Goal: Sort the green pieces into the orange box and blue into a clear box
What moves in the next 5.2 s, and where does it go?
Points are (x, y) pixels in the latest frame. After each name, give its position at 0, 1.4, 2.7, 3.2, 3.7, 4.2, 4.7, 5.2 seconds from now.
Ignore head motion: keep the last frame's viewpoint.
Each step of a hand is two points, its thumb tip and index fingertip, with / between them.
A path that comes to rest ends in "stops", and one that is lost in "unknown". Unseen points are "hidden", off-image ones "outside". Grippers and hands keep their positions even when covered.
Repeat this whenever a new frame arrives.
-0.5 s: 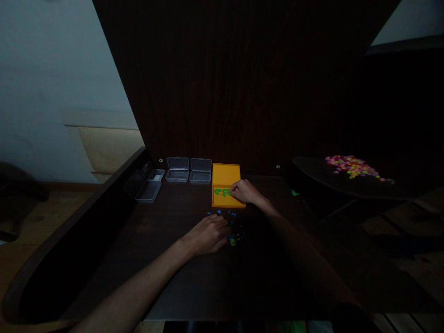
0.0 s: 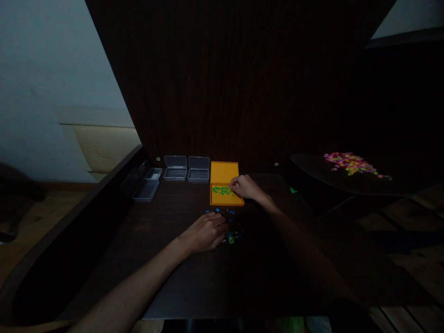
small green piece: hidden (231, 227) (216, 192) (215, 190) (216, 189) (215, 190) hidden hidden
left hand: (225, 232)/(226, 232) (215, 234)/(220, 231) (213, 224)/(216, 225) (210, 207)/(212, 209) (209, 203)/(209, 204) (209, 203)/(210, 202) stops
right hand: (234, 188)/(230, 189) (234, 230)/(232, 228) (218, 196)/(216, 197) (220, 190)/(214, 190) (220, 190)/(214, 189) (219, 190)/(213, 188) (220, 191)/(215, 191) (220, 194)/(213, 194)

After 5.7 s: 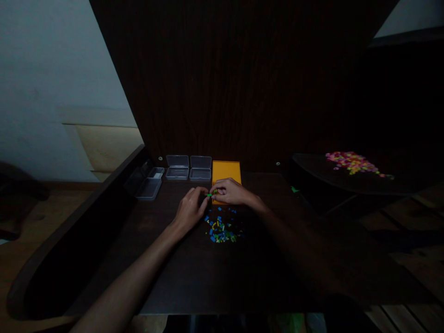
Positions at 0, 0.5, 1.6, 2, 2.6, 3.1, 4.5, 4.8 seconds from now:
small green piece: (210, 195) (222, 188) (220, 188) (223, 189) hidden hidden hidden hidden
left hand: (207, 198)/(208, 195) (211, 202)/(211, 202) (214, 213)/(216, 217) (214, 213)/(217, 216) (214, 214)/(217, 217) (214, 214)/(217, 217) (217, 226)/(220, 229) (218, 227)/(220, 229)
right hand: (214, 197)/(210, 195) (222, 193)/(219, 192) (223, 191)/(219, 190) (226, 191)/(222, 190) (226, 192)/(218, 190) (226, 188)/(219, 186) (227, 226)/(223, 225) (228, 226)/(224, 226)

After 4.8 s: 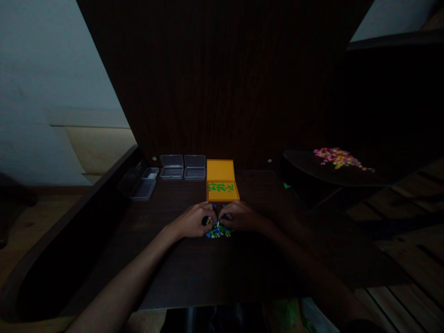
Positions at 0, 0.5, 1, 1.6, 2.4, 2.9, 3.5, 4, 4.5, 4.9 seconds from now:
small green piece: hidden (218, 219) (215, 216) (229, 193) (227, 188) (226, 186) hidden hidden hidden hidden
small green piece: hidden hidden hidden hidden (206, 198) (207, 195) (209, 196) (216, 188) stops
left hand: (213, 223)/(215, 225) (213, 221)/(215, 223) (208, 208)/(210, 209) (206, 201)/(208, 202) (206, 201)/(208, 201) (206, 200)/(209, 195) (206, 199)/(208, 194) (206, 198)/(206, 190) (205, 199)/(208, 193) (204, 199)/(208, 195)
right hand: (223, 222)/(219, 222) (221, 221)/(218, 222) (218, 221)/(216, 220) (232, 194)/(230, 195) (231, 189)/(227, 188) (229, 188)/(224, 188) (212, 199)/(208, 198) (217, 192)/(215, 192) (220, 192)/(217, 192) (221, 193)/(214, 193)

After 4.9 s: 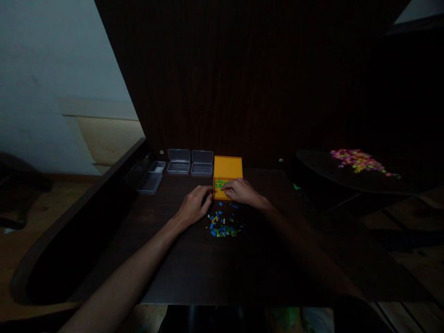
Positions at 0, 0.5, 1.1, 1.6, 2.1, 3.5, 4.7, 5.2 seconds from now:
small green piece: hidden hidden hidden hidden hidden hidden (206, 206) (211, 196)
left hand: (210, 196)/(214, 192) (210, 197)/(215, 193) (215, 223)/(220, 225) (219, 227)/(220, 229) (218, 226)/(220, 229) (217, 225)/(219, 227) (204, 208)/(207, 211) (212, 198)/(210, 199)
right hand: (227, 191)/(221, 190) (227, 190)/(220, 188) (236, 218)/(229, 222) (235, 217)/(229, 223) (234, 215)/(230, 222) (228, 196)/(224, 196) (220, 204)/(216, 206) (213, 198)/(211, 198)

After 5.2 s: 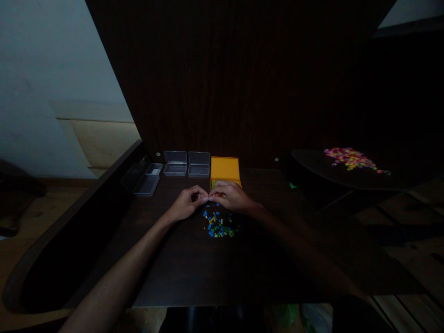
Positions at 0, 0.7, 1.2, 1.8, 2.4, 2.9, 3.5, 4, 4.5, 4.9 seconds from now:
small green piece: (208, 197) (212, 189) (218, 189) (219, 186) hidden hidden hidden hidden hidden hidden
small green piece: hidden hidden hidden hidden hidden hidden hidden (221, 222) (226, 198) (220, 188)
left hand: (209, 199)/(207, 200) (209, 194)/(211, 190) (206, 195)/(208, 189) (205, 195)/(208, 189) (209, 221)/(215, 221) (210, 231)/(216, 232) (211, 229)/(216, 232) (212, 229)/(215, 232) (215, 231)/(215, 233) (213, 226)/(216, 228)
right hand: (210, 199)/(209, 199) (213, 191)/(211, 191) (218, 190)/(217, 191) (221, 188)/(219, 188) (223, 222)/(221, 221) (221, 225)/(220, 226) (222, 227)/(222, 227) (223, 225)/(223, 226) (228, 201)/(227, 202) (222, 190)/(219, 189)

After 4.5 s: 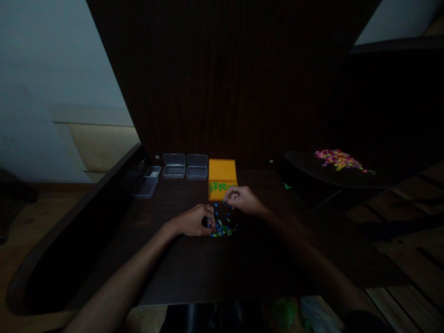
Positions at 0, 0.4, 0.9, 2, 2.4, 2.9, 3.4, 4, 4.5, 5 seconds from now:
small green piece: (224, 199) (218, 190) (215, 187) hidden hidden hidden hidden hidden hidden hidden
small green piece: hidden hidden hidden hidden hidden hidden (215, 211) (213, 199) (224, 190) (236, 190)
left hand: (214, 231)/(214, 232) (212, 226)/(214, 228) (213, 209)/(213, 211) (214, 210)/(213, 211) (213, 227)/(216, 227) (214, 228)/(217, 228) (215, 211)/(215, 211) (213, 201)/(213, 200) (213, 200)/(215, 199) (211, 203)/(216, 202)
right hand: (226, 202)/(224, 202) (220, 191)/(216, 191) (219, 190)/(216, 188) (221, 194)/(219, 196) (219, 192)/(217, 194) (217, 192)/(214, 193) (219, 191)/(217, 192) (215, 203)/(213, 200) (226, 192)/(225, 192) (238, 192)/(236, 192)

